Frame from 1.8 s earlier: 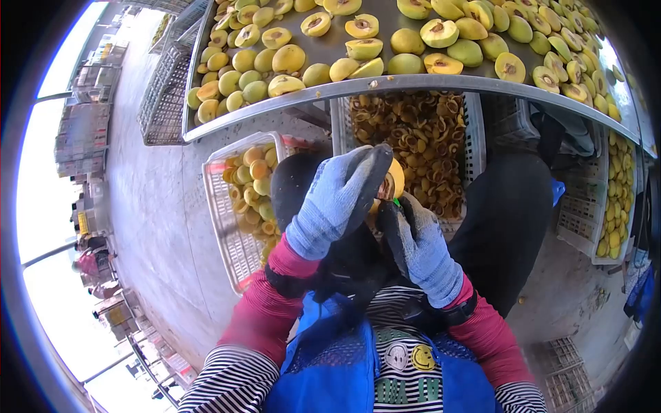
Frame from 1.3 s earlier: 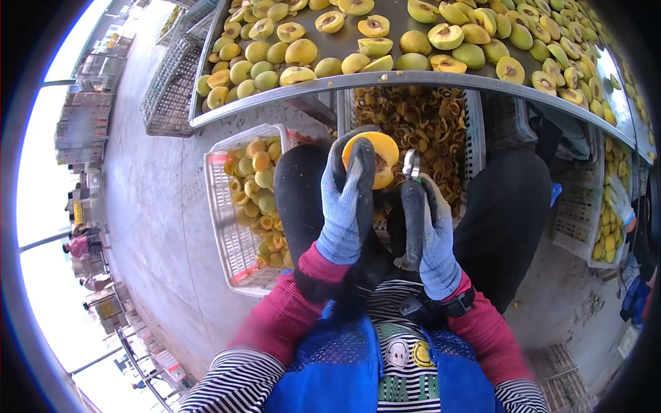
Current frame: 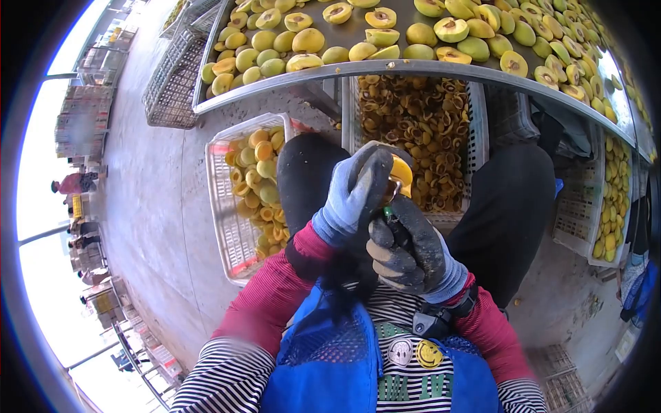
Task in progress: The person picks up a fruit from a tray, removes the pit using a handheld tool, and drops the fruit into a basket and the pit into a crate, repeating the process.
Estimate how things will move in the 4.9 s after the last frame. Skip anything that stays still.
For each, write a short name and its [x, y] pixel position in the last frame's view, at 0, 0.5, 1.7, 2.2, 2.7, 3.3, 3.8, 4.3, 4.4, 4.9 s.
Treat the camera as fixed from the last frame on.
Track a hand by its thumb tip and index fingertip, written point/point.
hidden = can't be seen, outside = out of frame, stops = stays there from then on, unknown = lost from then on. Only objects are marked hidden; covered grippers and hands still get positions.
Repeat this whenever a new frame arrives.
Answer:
green-handled pitting tool: [389, 210] [398, 180] [412, 172] [414, 191] [417, 168] [418, 135] [431, 144] [420, 128] [415, 146] [411, 174]
yellow peach half: [399, 176] [251, 156] hidden hidden hidden hidden hidden hidden hidden hidden
yellow peach half: [304, 62] [304, 62] [404, 149] [415, 166] [338, 169] hidden hidden hidden hidden hidden
yellow peach half: hidden hidden [307, 60] [307, 60] [307, 60] [321, 53] [331, 48] [407, 99] [410, 112] [430, 148]
peach pit with yellow flesh: hidden hidden [401, 155] [411, 173] [451, 139] hidden hidden hidden hidden hidden
peach pit with yellow flesh: hidden hidden hidden hidden hidden hidden hidden [410, 106] [408, 120] [425, 155]
left hand: [388, 160]/[398, 159] [256, 147]/[237, 135] [386, 144]/[386, 114] [411, 154]/[404, 136] [322, 154]/[327, 141] [318, 64]/[289, 59] [346, 55]/[318, 54] [385, 79]/[400, 84] [396, 101]/[402, 99] [409, 128]/[418, 118]
right hand: [403, 198]/[384, 240] [413, 176]/[387, 198] [403, 185]/[410, 168] [400, 213]/[406, 181] [433, 166]/[417, 196] [426, 137]/[404, 166] [437, 147]/[413, 172] [415, 136]/[414, 138] [405, 156]/[410, 152] [410, 192]/[394, 188]

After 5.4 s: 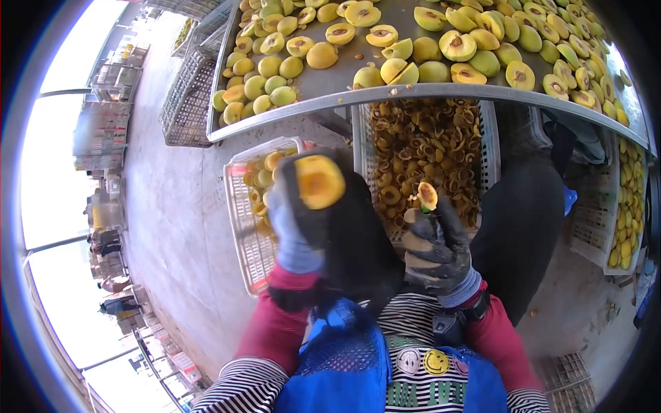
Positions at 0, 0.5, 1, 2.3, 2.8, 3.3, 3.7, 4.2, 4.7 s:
green-handled pitting tool: [427, 210] [418, 172] [403, 181] [414, 207] [417, 176] [427, 163] [408, 201] [414, 215] [415, 211]
yellow-green peach half: [283, 96] [316, 111] [387, 148] [304, 186] hidden hidden hidden hidden hidden
yellow-green peach half: [276, 85] [276, 85] [276, 85] [276, 85] [298, 89] [339, 99] [401, 174] [410, 192] [409, 189]
peach pit with yellow flesh: hidden hidden hidden hidden hidden [339, 101] [396, 179] [408, 196] [407, 194]
left hand: [319, 182]/[306, 160] [300, 94]/[275, 92] [363, 136]/[395, 130] [297, 180]/[304, 170] [291, 85]/[273, 75] [324, 96]/[339, 81] [378, 158]/[396, 148] [406, 183]/[407, 163] [388, 174]/[401, 158]
right hand: [450, 201]/[429, 229] [421, 179]/[402, 193] [399, 193]/[396, 188] [432, 200]/[418, 230] [426, 175]/[406, 202] [427, 172]/[413, 190] [401, 216]/[407, 190] [410, 233]/[411, 208] [411, 228]/[413, 202]

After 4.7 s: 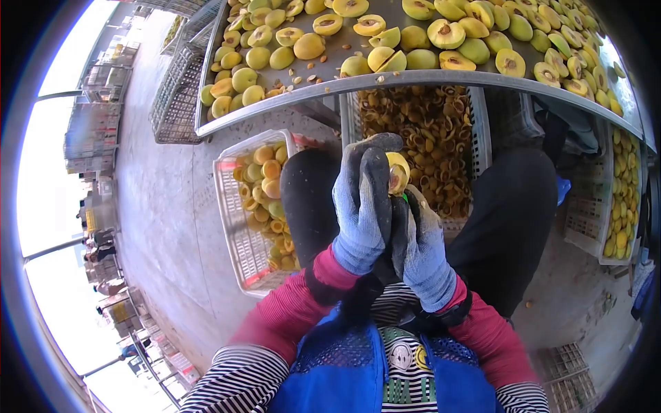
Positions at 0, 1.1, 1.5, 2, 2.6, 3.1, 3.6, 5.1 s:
green-handled pitting tool: [404, 197] [408, 200] [383, 201] [390, 167] [407, 157] [416, 159] [388, 175] [406, 145]
yellow-green peach half: [396, 172] [378, 196] hidden hidden hidden hidden hidden hidden
yellow-green peach half: [253, 95] [253, 95] [274, 97] [322, 103] hidden hidden hidden hidden
yellow-green peach half: [281, 58] [281, 58] [281, 58] [281, 58] [281, 58] [320, 50] [377, 149] hidden
yellow peach half: [289, 36] [289, 36] [289, 36] [289, 36] [289, 36] [289, 36] [289, 36] [384, 126]
peach pit with yellow flesh: [395, 179] [406, 177] [376, 183] [385, 142] [406, 147] [411, 133] hidden hidden
left hand: [373, 157]/[388, 143] [359, 178]/[367, 169] [245, 102]/[235, 115] [305, 90]/[327, 82] [240, 74]/[227, 69] [327, 60]/[326, 46] [356, 128]/[379, 125] [388, 113]/[396, 101]
right hand: [400, 214]/[402, 188] [417, 192]/[396, 224] [396, 192]/[381, 225] [403, 147]/[377, 180] [410, 157]/[395, 187] [424, 140]/[396, 177] [380, 186]/[382, 179] [400, 155]/[405, 149]

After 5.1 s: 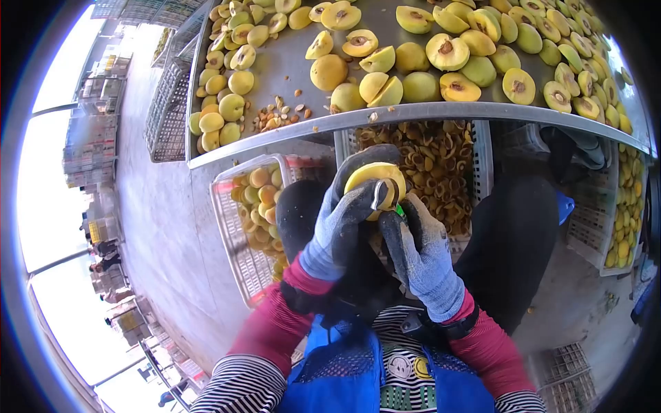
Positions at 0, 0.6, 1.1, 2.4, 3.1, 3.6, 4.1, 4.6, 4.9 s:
green-handled pitting tool: [399, 210] [401, 234] [402, 253] [401, 238] hidden hidden [386, 281] [379, 292] [398, 267]
yellow peach half: [376, 186] [395, 237] [324, 231] hidden hidden hidden hidden hidden hidden
orange-yellow peach half: [328, 71] [328, 71] [328, 71] [393, 221] [393, 233] [393, 237] [387, 261] [384, 267] [264, 234]
left hand: [378, 183]/[390, 155] [378, 229]/[379, 198] [314, 225]/[311, 203] [372, 208]/[368, 182] [398, 225]/[399, 203] [402, 234]/[401, 206] [384, 253]/[400, 234] [371, 251]/[397, 244] [260, 225]/[253, 208]
right hand: [392, 224]/[398, 213] [388, 278]/[384, 268] [417, 243]/[399, 277] [389, 262]/[391, 238] [405, 264]/[385, 284] [408, 255]/[394, 293] [399, 265]/[380, 300] [395, 273]/[374, 314] [413, 256]/[392, 287]

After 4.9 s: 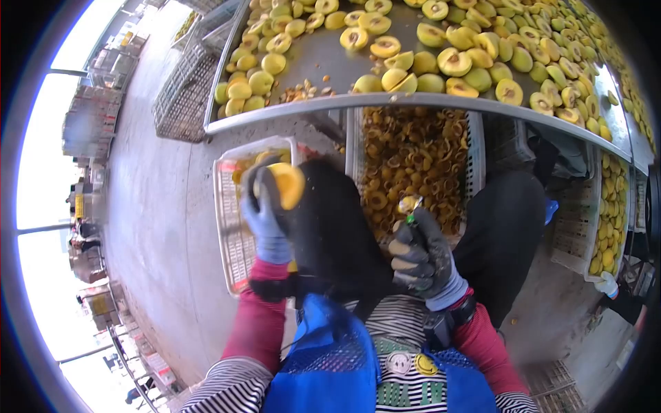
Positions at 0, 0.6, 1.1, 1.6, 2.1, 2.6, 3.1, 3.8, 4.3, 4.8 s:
green-handled pitting tool: [411, 217] [431, 180] [463, 157] [409, 186] [404, 198] [406, 206] [408, 214] [439, 162] [445, 143] hidden
yellow-green peach half: hidden hidden [414, 93] [400, 164] [397, 184] [394, 195] [281, 181] hidden hidden hidden
orange-yellow peach half: hidden hidden hidden [366, 87] [366, 87] [366, 87] [366, 87] [379, 81] [415, 142] [408, 174]
green peach half: hidden hidden [372, 71] [410, 73] stops
left hand: [279, 176]/[274, 162] [511, 101]/[511, 76] [421, 90]/[410, 78] [389, 149]/[396, 146] [397, 170]/[404, 161] [398, 193]/[405, 171] [287, 175]/[277, 163] [380, 84]/[374, 79] [414, 141]/[418, 126] [389, 173]/[388, 149]
right hand: [422, 211]/[407, 232] [434, 182]/[412, 197] [457, 156]/[434, 161] [403, 209]/[408, 183] [407, 206]/[395, 210] [412, 212]/[395, 243] [422, 208]/[408, 234] [443, 169]/[420, 184] [432, 148]/[425, 151] [407, 198]/[392, 219]

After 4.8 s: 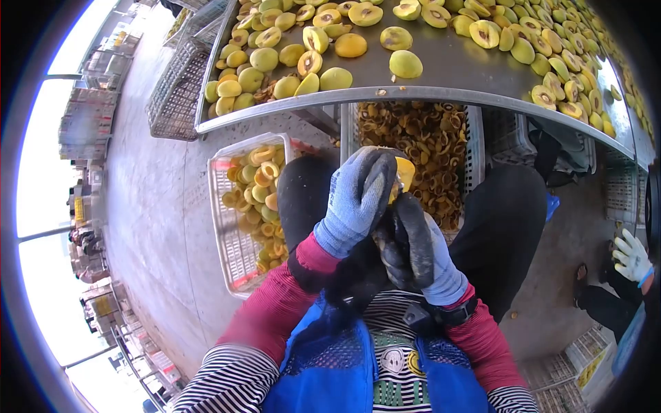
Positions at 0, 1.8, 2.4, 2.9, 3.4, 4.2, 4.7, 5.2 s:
green-handled pitting tool: hidden [428, 172] [390, 223] hidden hidden [402, 225] [417, 184] [414, 186]
orange-yellow peach half: [402, 176] [373, 184] [381, 207] [401, 207] [367, 209] [247, 163] hidden hidden
yellow-green peach half: [336, 80] [336, 80] [336, 80] [336, 80] [336, 80] [336, 80] [355, 68] [402, 167]
left hand: [381, 175]/[381, 148] [360, 171]/[369, 162] [359, 195]/[372, 182] [397, 200]/[400, 186] [389, 209]/[392, 193] [259, 162]/[255, 152] [366, 78]/[341, 65] [382, 148]/[399, 142]
right hand: [400, 202]/[385, 223] [408, 194]/[405, 178] [382, 242]/[383, 218] [410, 226]/[398, 258] [402, 230]/[371, 250] [417, 213]/[405, 240] [423, 189]/[398, 202] [411, 201]/[414, 188]

